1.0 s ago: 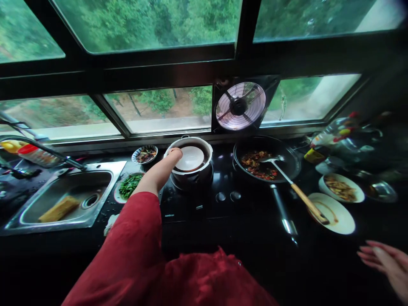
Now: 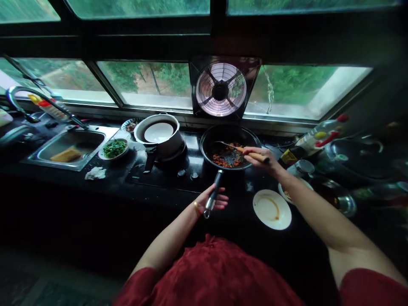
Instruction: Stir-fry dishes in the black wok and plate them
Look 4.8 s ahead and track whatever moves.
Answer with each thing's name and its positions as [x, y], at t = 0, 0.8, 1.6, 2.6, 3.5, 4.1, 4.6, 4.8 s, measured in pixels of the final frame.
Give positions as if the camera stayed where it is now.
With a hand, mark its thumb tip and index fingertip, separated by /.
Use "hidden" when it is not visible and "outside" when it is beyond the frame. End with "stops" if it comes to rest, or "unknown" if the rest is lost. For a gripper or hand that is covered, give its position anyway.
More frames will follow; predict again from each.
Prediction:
black wok: [230, 148] [228, 148] [234, 154] [257, 179] [269, 171] [269, 167] [270, 163] [271, 161]
metal spatula with wooden handle: [240, 149] [252, 142] hidden [295, 208] [316, 232] [319, 221] [323, 233] [337, 238]
left hand: [213, 184]/[223, 190] [218, 183]/[221, 187] [211, 207]/[211, 204] [239, 266]/[234, 256] [253, 254]/[245, 243] [253, 249]/[249, 238] [257, 243]/[251, 234] [257, 243]/[253, 233]
right hand: [249, 157]/[246, 154] [262, 136]/[263, 138] unknown

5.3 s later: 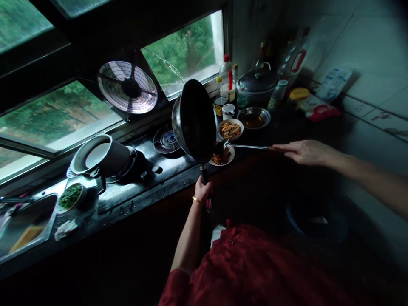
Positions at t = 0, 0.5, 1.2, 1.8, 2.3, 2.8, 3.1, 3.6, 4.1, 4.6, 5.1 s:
black wok: [194, 122] [192, 125] [193, 124] [190, 122] [160, 165] outside outside outside outside outside outside
metal spatula with wooden handle: [255, 147] [258, 150] [256, 143] [261, 154] [244, 166] [147, 263] outside [4, 297] outside outside outside
left hand: [212, 183]/[208, 178] [208, 187]/[204, 183] [210, 188]/[205, 185] [209, 183]/[205, 180] [179, 218]/[185, 211] outside outside outside outside outside/[2, 278] outside
right hand: [283, 154]/[271, 146] [288, 159]/[276, 150] [280, 155]/[271, 145] [289, 165]/[277, 155] [268, 196]/[259, 184] outside/[172, 265] outside outside/[37, 295] outside/[3, 294] outside/[12, 268] outside/[8, 267]

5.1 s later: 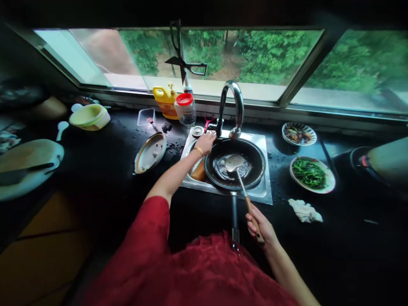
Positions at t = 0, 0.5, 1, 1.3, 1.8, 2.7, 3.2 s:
metal spatula with wooden handle: [244, 192] [234, 186] [234, 182] [232, 184] [233, 184] [236, 183] [242, 183]
orange-brown dish sponge: [198, 171] [198, 170] [198, 167] [196, 158] [224, 156] [220, 148] [222, 146]
left hand: [211, 145]/[215, 141] [199, 163]/[197, 163] [199, 168]/[197, 166] [193, 163]/[192, 164] [220, 162]/[220, 150] [222, 155]/[227, 152] [218, 150]/[226, 146]
right hand: [250, 208]/[248, 201] [240, 199]/[236, 196] [238, 194]/[236, 194] [239, 198]/[236, 198] [239, 197]/[238, 201] [239, 196]/[235, 190] [254, 209]/[251, 195]

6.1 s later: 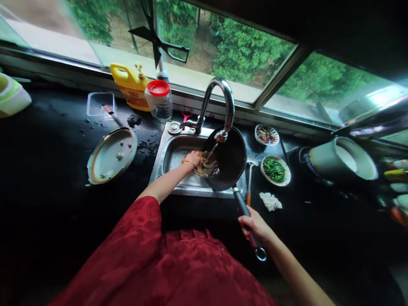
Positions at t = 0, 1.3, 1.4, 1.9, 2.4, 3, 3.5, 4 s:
black wok: [223, 158] [211, 176] stops
orange-brown dish sponge: hidden [209, 193] [192, 185] [225, 174] [213, 195] [229, 170] [228, 191] [196, 158]
right hand: [239, 219]/[239, 212] [228, 249]/[218, 240] [228, 248]/[219, 239] [229, 245]/[220, 237] [229, 244]/[220, 237] [228, 244]/[219, 238] [227, 243]/[219, 237] [224, 244]/[218, 237]

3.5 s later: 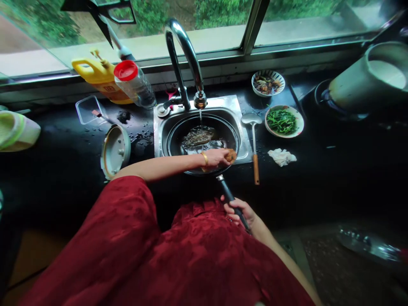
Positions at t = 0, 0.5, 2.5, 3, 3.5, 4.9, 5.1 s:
black wok: [202, 145] [203, 146] [210, 150] [209, 152] [209, 151] [208, 145] [208, 146]
orange-brown dish sponge: [228, 157] [189, 134] [194, 127] [212, 168] [210, 152] [222, 139] [224, 141]
left hand: [219, 166]/[228, 166] [188, 143]/[188, 143] [203, 130]/[204, 128] [209, 166]/[218, 166] [210, 146]/[215, 144] [221, 143]/[225, 142] unknown
right hand: [231, 204]/[224, 200] [228, 204]/[222, 200] [236, 210]/[231, 204] [234, 213]/[229, 207] [233, 213]/[228, 207] [229, 204]/[224, 201] [231, 204]/[225, 201]

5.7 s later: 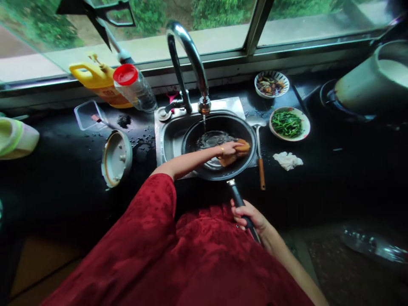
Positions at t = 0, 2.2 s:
orange-brown dish sponge: [237, 150] [176, 155]
left hand: [232, 152]/[242, 146] [168, 129]/[165, 122]

